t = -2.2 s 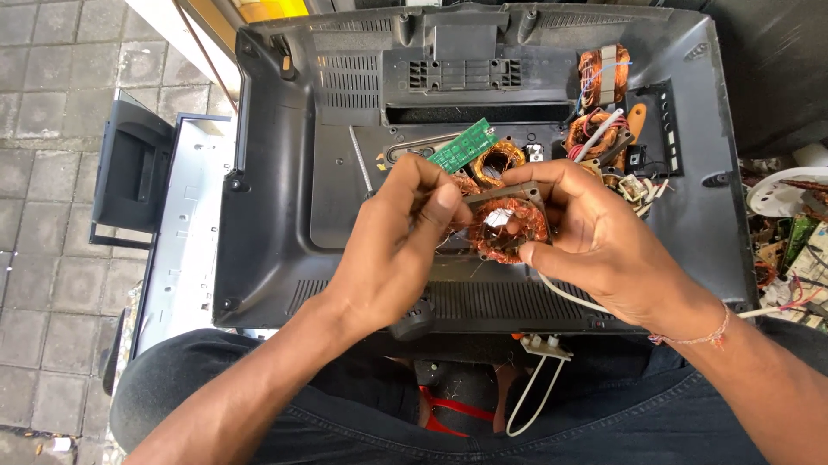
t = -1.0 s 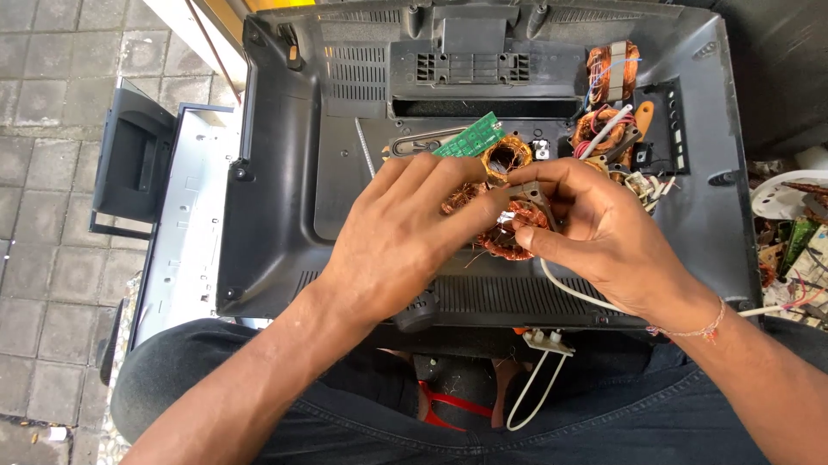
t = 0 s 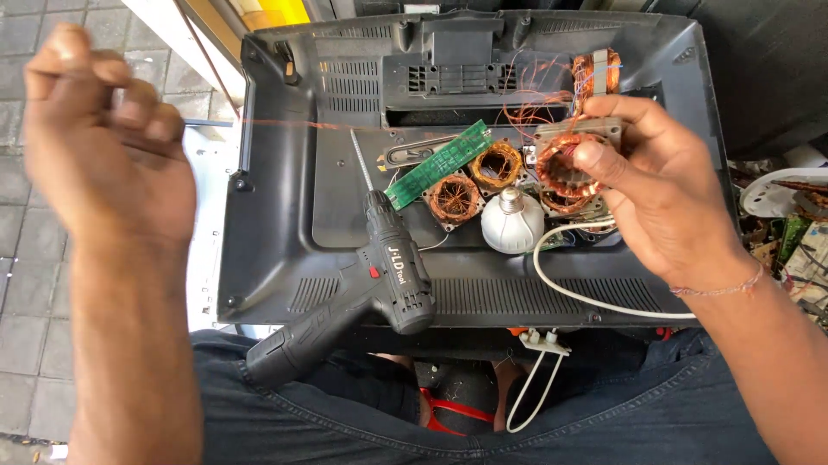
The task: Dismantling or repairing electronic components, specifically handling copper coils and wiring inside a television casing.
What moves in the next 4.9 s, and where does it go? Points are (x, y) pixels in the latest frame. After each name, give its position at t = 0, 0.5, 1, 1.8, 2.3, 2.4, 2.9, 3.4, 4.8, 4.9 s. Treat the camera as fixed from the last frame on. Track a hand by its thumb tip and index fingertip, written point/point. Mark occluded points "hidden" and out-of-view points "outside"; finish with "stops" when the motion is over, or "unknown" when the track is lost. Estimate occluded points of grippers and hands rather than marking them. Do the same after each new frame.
square motor stator with copper windings: (574, 161) (557, 173) (513, 219) (510, 228) (514, 221) (513, 217) (509, 221) (508, 227) (499, 238) (501, 238)
left hand: (104, 61)/(76, 56) (409, 147)/(411, 117) (476, 210)/(497, 198) (462, 241)/(464, 233) (492, 242)/(478, 218) (482, 233)/(473, 228) (484, 226)/(477, 232) (485, 237)/(474, 218) (465, 232)/(468, 232) (466, 233)/(458, 249)
right hand: (579, 156)/(588, 111) (565, 177)/(558, 124) (513, 229)/(500, 180) (510, 239)/(497, 192) (514, 230)/(502, 186) (515, 226)/(510, 181) (509, 230)/(504, 188) (512, 241)/(505, 194) (502, 248)/(492, 208) (505, 248)/(493, 205)

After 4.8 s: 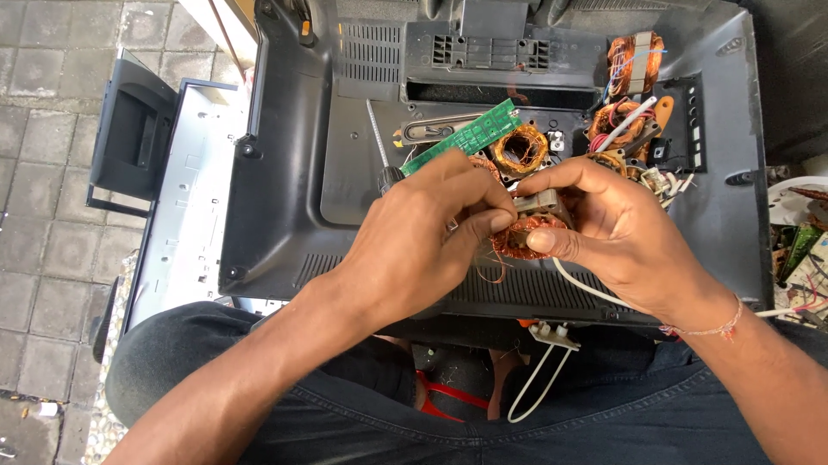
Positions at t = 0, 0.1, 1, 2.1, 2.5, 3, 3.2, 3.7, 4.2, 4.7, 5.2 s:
square motor stator with copper windings: (532, 226) (535, 226) (544, 210) (615, 147) (599, 157) (553, 208) (554, 193) (568, 192) (558, 191) (554, 194) (561, 176)
left hand: (498, 217)/(501, 217) (500, 218)/(490, 235) (495, 193)/(473, 209) (173, 89)/(202, 131) (438, 137)/(423, 102) (499, 194)/(487, 199) (487, 200)/(481, 211) (476, 168)/(467, 171) (545, 231)/(502, 206) (581, 246)/(535, 217) (480, 166)/(477, 184)
right hand: (533, 237)/(523, 194) (537, 237)/(525, 190) (556, 210)/(542, 170) (637, 138)/(635, 100) (617, 161)/(614, 111) (556, 214)/(546, 171) (562, 197)/(559, 155) (589, 189)/(581, 147) (569, 191)/(571, 148) (581, 180)/(568, 149) (594, 170)/(590, 134)

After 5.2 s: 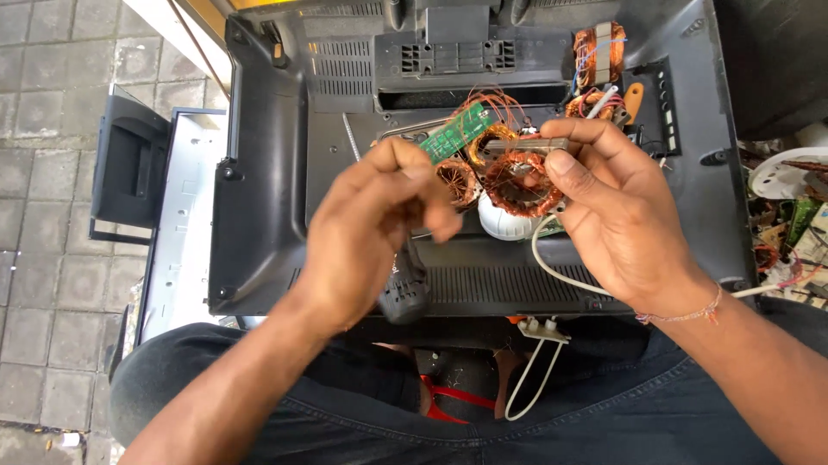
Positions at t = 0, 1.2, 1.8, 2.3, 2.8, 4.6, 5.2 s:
square motor stator with copper windings: (525, 177) (522, 180) (508, 193) (509, 201) (503, 208) (580, 127) (534, 171)
left hand: (433, 177)/(433, 194) (486, 194)/(478, 219) (492, 192)/(489, 199) (482, 188)/(491, 175) (462, 188)/(479, 192) (162, 123)/(165, 113) (519, 202)/(491, 188)
right hand: (555, 169)/(549, 134) (547, 172)/(544, 138) (531, 186)/(526, 153) (527, 191)/(523, 158) (520, 197)/(515, 165) (620, 106)/(612, 81) (572, 163)/(561, 128)

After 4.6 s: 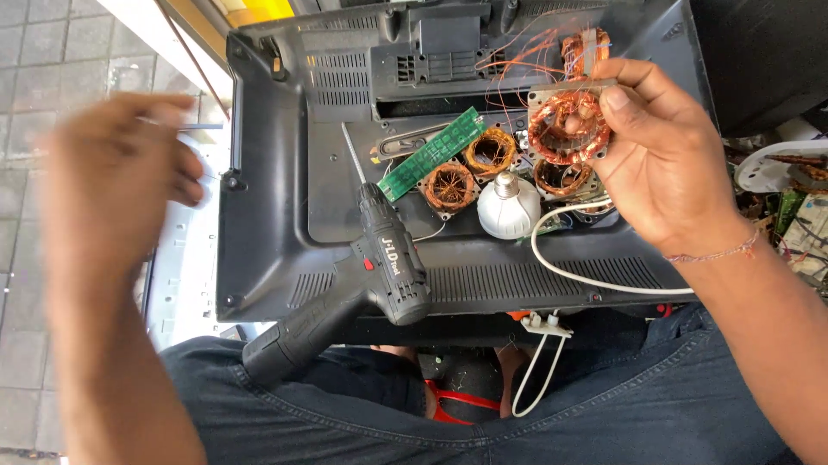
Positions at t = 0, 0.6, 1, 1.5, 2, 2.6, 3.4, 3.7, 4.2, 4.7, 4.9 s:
square motor stator with copper windings: (571, 123) (530, 165) (521, 177) (506, 187) (503, 199) (516, 180) (577, 126) (586, 111) (551, 145) (527, 171) (524, 176)
left hand: (167, 133)/(170, 124) (518, 195)/(490, 183) (492, 194)/(484, 198) (485, 188)/(450, 199) (488, 211)/(476, 207) (422, 220)/(398, 199) (24, 188)/outside (127, 133)/(104, 100) (333, 127)/(332, 106) (473, 197)/(481, 198) (489, 203)/(488, 201)
right hand: (607, 101)/(598, 79) (566, 156)/(553, 124) (551, 170)/(540, 138) (527, 186)/(524, 153) (519, 190)/(511, 162) (547, 167)/(535, 135) (609, 103)/(601, 81) (626, 88)/(619, 66) (591, 130)/(582, 96) (563, 168)/(556, 131) (558, 170)/(549, 136)

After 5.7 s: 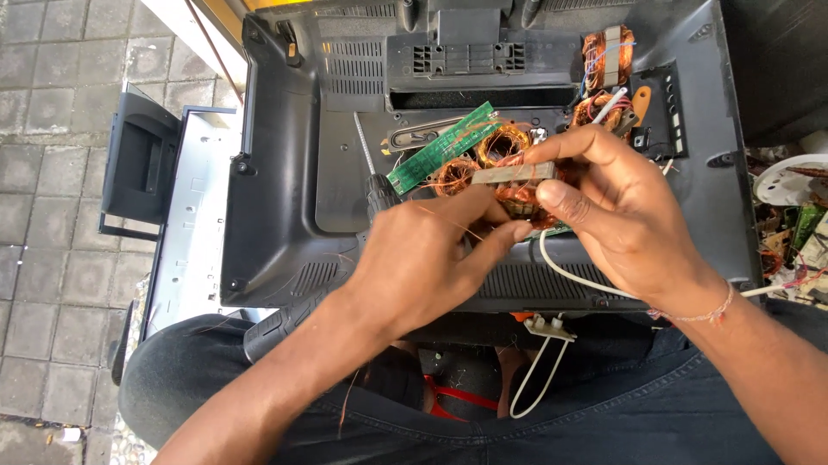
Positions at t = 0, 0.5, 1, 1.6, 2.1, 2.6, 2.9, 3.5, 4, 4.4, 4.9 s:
square motor stator with copper windings: (520, 194) (515, 216) (530, 201) (736, 57) (733, 68) (690, 104) (661, 117) (636, 130) (616, 144) (605, 147) (575, 170)
orange-handled pliers: (523, 315) (523, 315) (523, 315) (523, 315) (523, 315) (523, 315) (523, 315) (523, 315) (502, 326) (509, 338) (508, 398)
red and black screwdriver: (676, 322) (676, 322) (676, 322) (676, 322) (676, 322) (676, 322) (641, 340) hidden hidden hidden hidden
left hand: (523, 233)/(498, 223) (491, 226)/(517, 155) (467, 167)/(439, 173) (476, 174)/(479, 171) (554, 405)/(580, 386) (621, 338)/(624, 341) (621, 356)/(632, 316) (503, 333)/(482, 327) (490, 342)/(470, 325) (505, 342)/(476, 379) (446, 341)/(487, 333)
right hand: (544, 192)/(533, 160) (522, 204)/(508, 179) (554, 168)/(534, 153) (802, 24)/(805, 21) (798, 31)/(805, 33) (744, 76)/(751, 51) (707, 86)/(710, 64) (676, 100)/(677, 80) (654, 116)/(651, 93) (641, 121)/(639, 96) (614, 148)/(601, 120)

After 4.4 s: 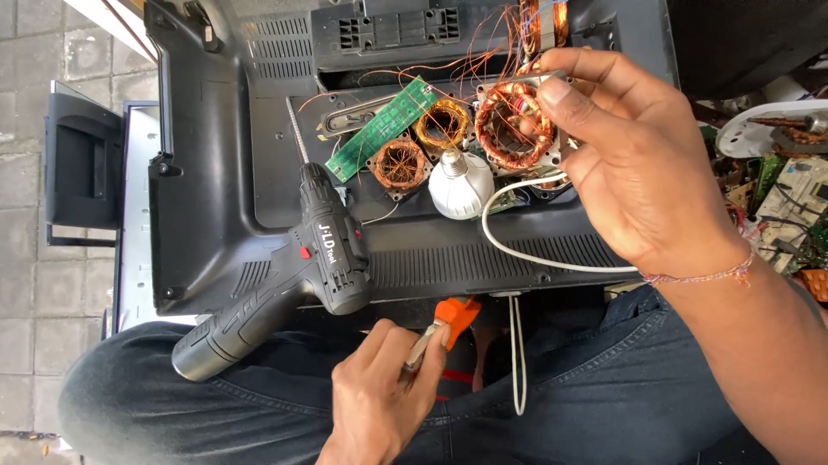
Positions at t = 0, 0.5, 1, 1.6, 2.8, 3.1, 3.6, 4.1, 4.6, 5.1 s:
square motor stator with copper windings: (516, 124) (491, 150) (486, 147) (504, 116) (488, 113) (484, 116) (458, 128) (456, 132) (467, 156) (511, 109)
orange-handled pliers: (442, 328) (419, 398) (449, 402) (435, 254) (435, 173) (440, 183) (418, 174) (414, 178) (404, 196) (281, 141)
left hand: (439, 333)/(410, 372) (348, 347)/(408, 329) (464, 376)/(491, 390) (449, 302)/(477, 260) (437, 211)/(434, 155) (426, 222)/(437, 155) (414, 203)/(418, 171) (424, 203)/(425, 197) (424, 209)/(452, 226) (301, 160)/(293, 143)
right hand: (547, 93)/(546, 66) (525, 124)/(512, 94) (526, 121)/(509, 93) (553, 89)/(542, 54) (527, 92)/(525, 53) (523, 94)/(517, 62) (489, 122)/(480, 76) (479, 132)/(472, 84) (440, 194)/(433, 127) (508, 124)/(509, 56)

